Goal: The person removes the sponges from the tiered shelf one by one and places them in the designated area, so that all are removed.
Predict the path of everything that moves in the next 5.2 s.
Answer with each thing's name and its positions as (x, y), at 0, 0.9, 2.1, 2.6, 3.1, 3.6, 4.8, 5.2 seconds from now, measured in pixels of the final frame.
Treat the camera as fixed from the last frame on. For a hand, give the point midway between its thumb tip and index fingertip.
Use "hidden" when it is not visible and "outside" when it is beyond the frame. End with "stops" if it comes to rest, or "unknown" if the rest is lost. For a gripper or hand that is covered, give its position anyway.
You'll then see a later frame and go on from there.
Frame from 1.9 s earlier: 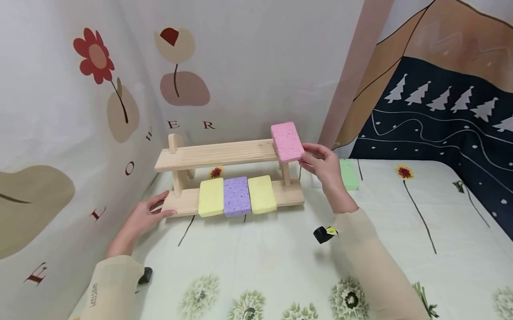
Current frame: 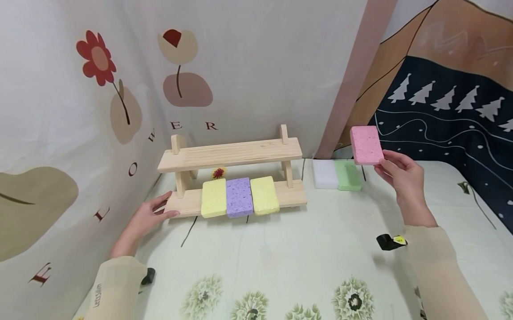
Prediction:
pink sponge: (366, 145) (384, 161) (379, 172) (373, 174) (371, 176) stops
right hand: (376, 154) (392, 169) (387, 179) (381, 181) stops

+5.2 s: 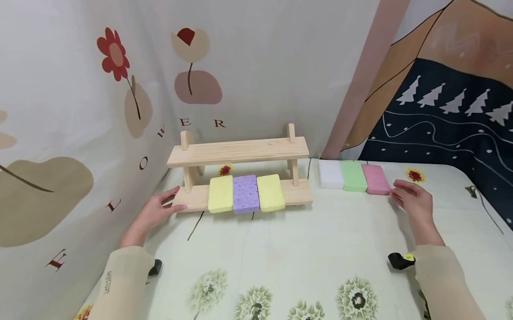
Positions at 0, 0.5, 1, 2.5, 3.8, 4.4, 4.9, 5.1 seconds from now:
yellow sponge: (271, 193) (271, 193) (271, 193) (270, 193) (288, 192) (308, 193) (323, 191) (327, 193)
right hand: (386, 183) (355, 178) (320, 179) (273, 194) (296, 195) (318, 197) (332, 197) (337, 197)

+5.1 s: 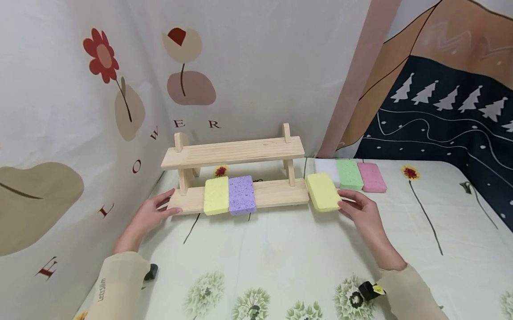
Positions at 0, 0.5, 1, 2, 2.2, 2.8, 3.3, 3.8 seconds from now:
yellow sponge: (323, 192) (332, 194) (334, 197) (334, 201) stops
right hand: (333, 197) (340, 199) (341, 201) (341, 205) (340, 206) (339, 207) (340, 200) (325, 194)

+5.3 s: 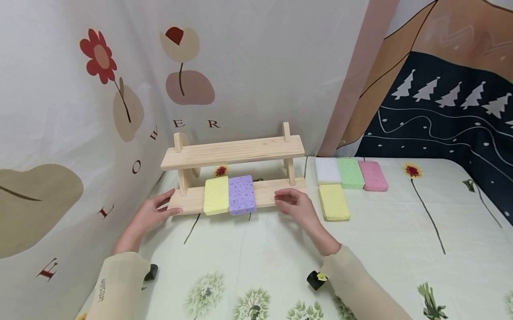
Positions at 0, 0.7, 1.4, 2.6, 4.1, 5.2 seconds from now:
purple sponge: (242, 195) (242, 195) (242, 195) (262, 200) (329, 191) (362, 196)
right hand: (269, 198) (255, 200) (247, 198) (270, 206) (338, 198) (369, 204)

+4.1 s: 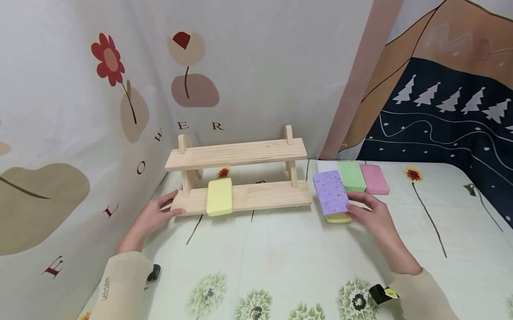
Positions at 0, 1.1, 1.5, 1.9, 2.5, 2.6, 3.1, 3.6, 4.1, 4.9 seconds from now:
purple sponge: (331, 193) (363, 198) (365, 202) (364, 204) (361, 205) stops
right hand: (340, 200) (370, 207) (374, 211) (374, 212) (370, 213) (370, 213) (370, 213) (368, 197) (334, 189) (278, 190)

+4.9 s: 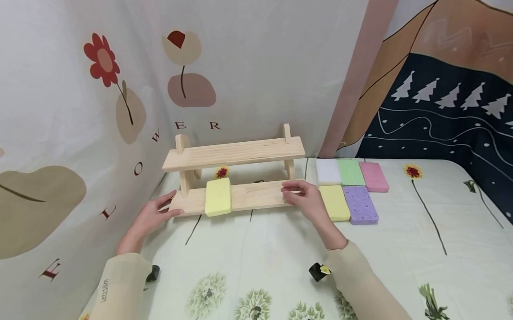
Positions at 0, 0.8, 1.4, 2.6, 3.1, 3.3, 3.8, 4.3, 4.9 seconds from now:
yellow sponge: (218, 196) (218, 196) (218, 196) (218, 199) (230, 207) (239, 208) (283, 201) (333, 193) (380, 192)
right hand: (276, 189) (242, 197) (229, 204) (224, 205) (238, 210) (250, 210) (296, 204) (346, 198) (395, 199)

